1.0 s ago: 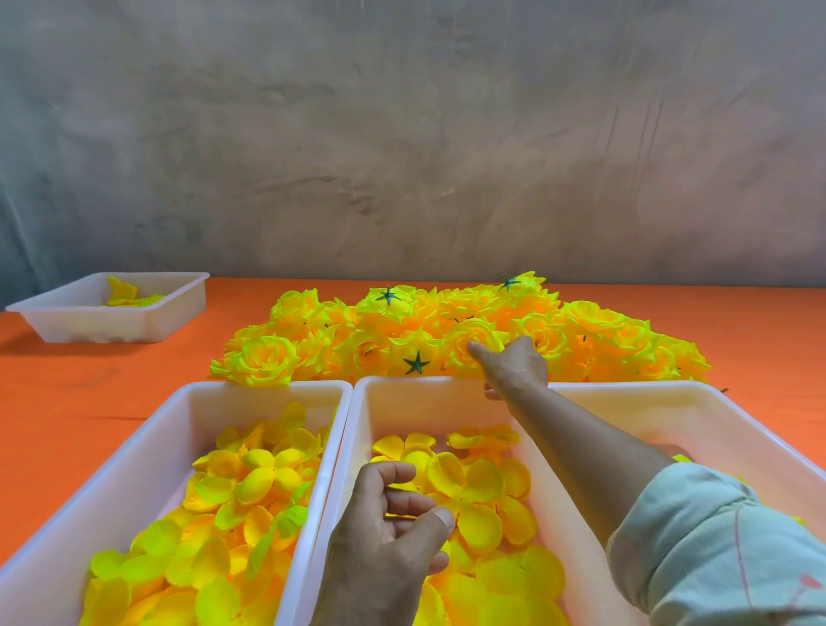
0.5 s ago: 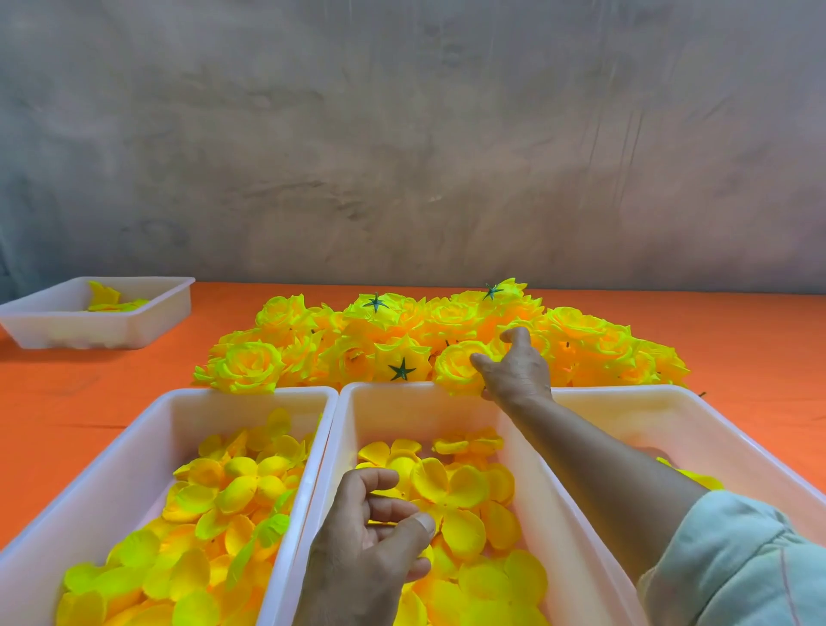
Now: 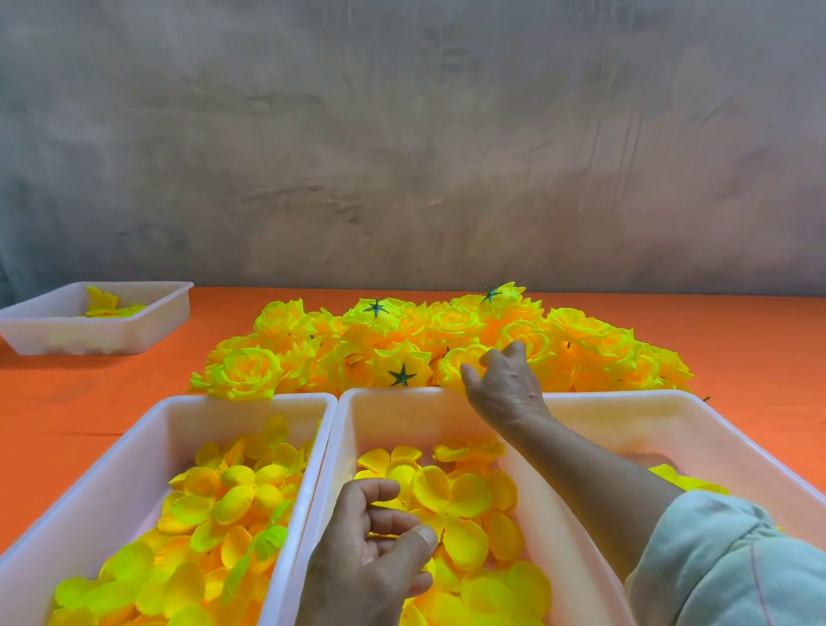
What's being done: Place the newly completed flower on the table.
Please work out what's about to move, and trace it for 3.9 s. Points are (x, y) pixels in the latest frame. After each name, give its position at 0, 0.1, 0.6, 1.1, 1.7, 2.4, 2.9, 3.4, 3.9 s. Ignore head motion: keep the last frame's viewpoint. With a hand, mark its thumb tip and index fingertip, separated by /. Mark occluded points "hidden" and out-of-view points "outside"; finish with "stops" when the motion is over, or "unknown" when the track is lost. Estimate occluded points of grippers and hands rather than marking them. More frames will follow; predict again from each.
left hand: (435, 544)/(408, 488) (435, 544)/(411, 487) (439, 545)/(412, 489) (442, 544)/(416, 489) (442, 541)/(415, 488) (433, 540)/(409, 489) (434, 529)/(414, 482) (417, 527)/(406, 492) outside
right hand: (464, 361)/(484, 363) (450, 374)/(480, 362) (478, 375)/(487, 359) (478, 384)/(482, 361) (492, 369)/(481, 356) (492, 392)/(484, 362) (539, 424)/(528, 390) (664, 613)/(637, 576) outside/(651, 615)

